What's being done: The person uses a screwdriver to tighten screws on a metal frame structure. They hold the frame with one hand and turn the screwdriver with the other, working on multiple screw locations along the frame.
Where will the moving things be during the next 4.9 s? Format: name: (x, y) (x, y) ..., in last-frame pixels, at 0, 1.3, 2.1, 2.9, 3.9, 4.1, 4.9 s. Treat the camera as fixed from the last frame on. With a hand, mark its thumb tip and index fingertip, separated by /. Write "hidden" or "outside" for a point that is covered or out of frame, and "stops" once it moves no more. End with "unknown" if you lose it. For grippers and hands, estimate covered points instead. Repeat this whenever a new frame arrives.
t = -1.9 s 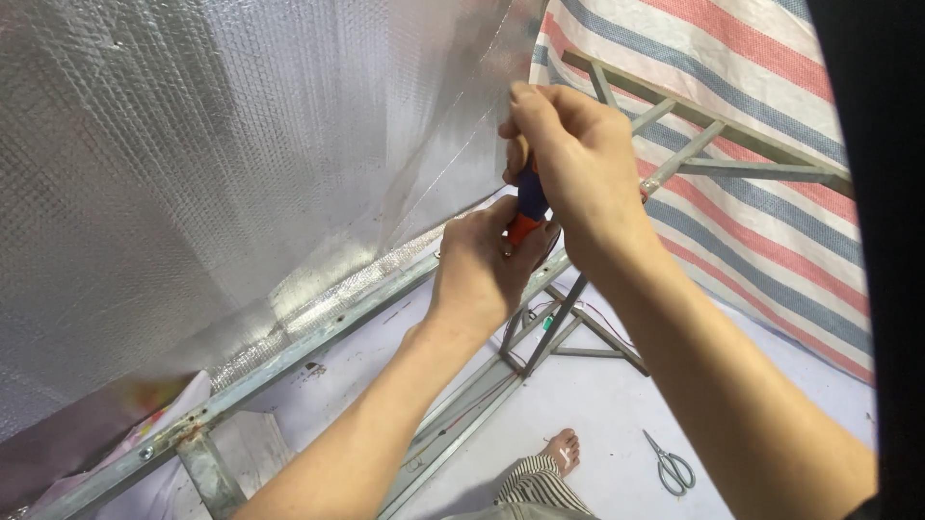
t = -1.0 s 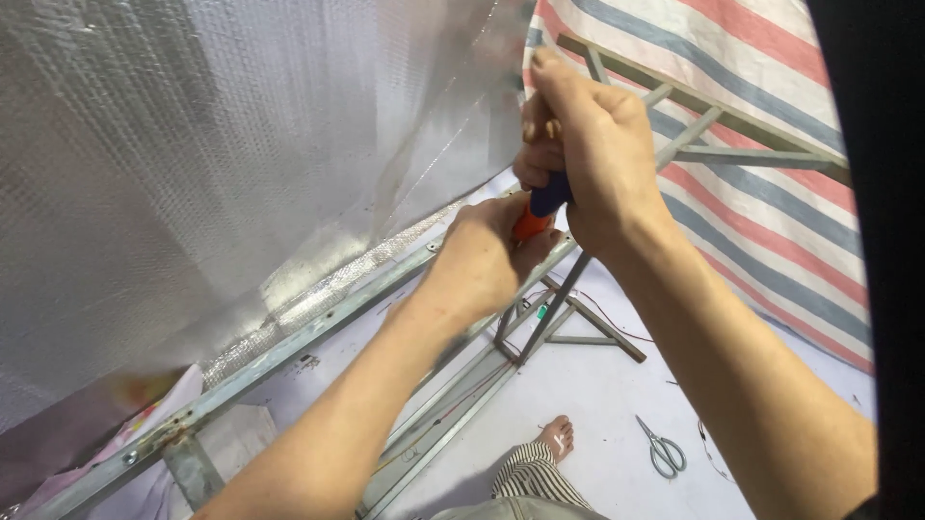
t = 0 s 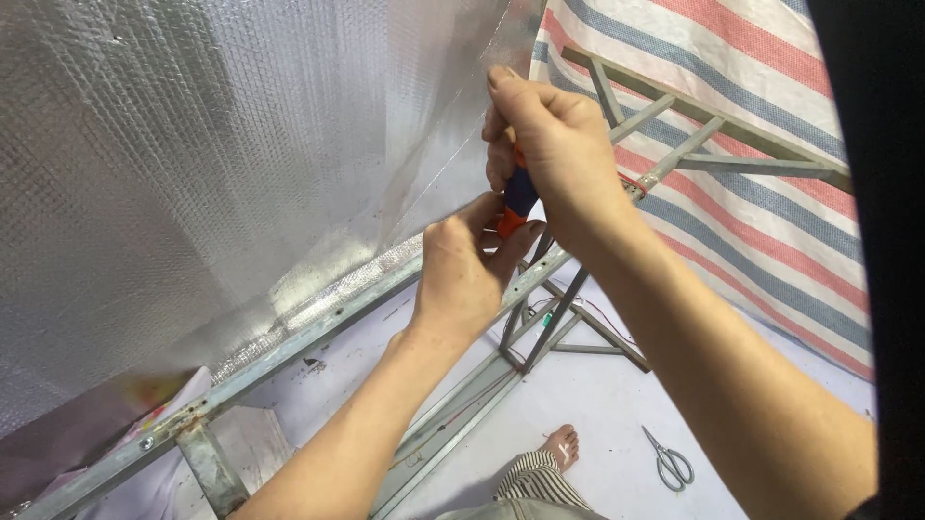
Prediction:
orange and blue screwdriver: (517, 195) (532, 214) (524, 207) (532, 186) (505, 193) (501, 199) (523, 201)
small silver screw: hidden hidden hidden (492, 304) (480, 322) (473, 323) (480, 317)
left hand: (531, 236)/(531, 219) (544, 244)/(540, 249) (556, 229)/(548, 251) (556, 197)/(549, 210) (531, 203)/(526, 216) (519, 201)/(521, 214) (553, 208)/(543, 230)
right hand: (500, 77)/(497, 137) (531, 77)/(527, 141) (528, 79)/(510, 134) (504, 66)/(531, 142) (458, 66)/(501, 151) (435, 80)/(487, 151) (496, 66)/(515, 143)

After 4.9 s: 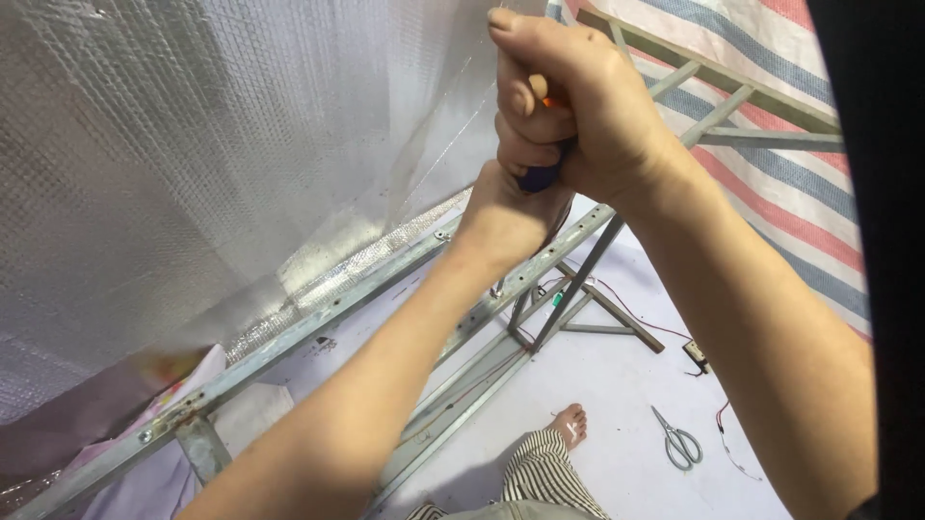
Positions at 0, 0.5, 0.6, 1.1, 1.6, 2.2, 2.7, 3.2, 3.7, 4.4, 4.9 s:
orange and blue screwdriver: (539, 173) (531, 162) (541, 162) (544, 172) (552, 178) (552, 181) (552, 179) (521, 157) (531, 148) (535, 158) (535, 157)
left hand: (569, 183)/(559, 206) (559, 174)/(564, 199) (564, 177)/(561, 205) (559, 197)/(575, 206) (564, 200)/(565, 217) (570, 214)/(560, 232) (582, 212)/(569, 228) (554, 177)/(549, 213) (556, 183)/(542, 203) (561, 195)/(526, 196) (555, 203)/(527, 193)
right hand: (512, 21)/(532, 107) (521, 22)/(516, 75) (540, 14)/(537, 88) (527, 54)/(506, 93) (544, 30)/(541, 122) (542, 43)/(548, 133) (553, 30)/(544, 114) (503, 122)/(537, 89) (522, 111)/(556, 79) (522, 128)/(545, 110) (535, 122)/(541, 103)

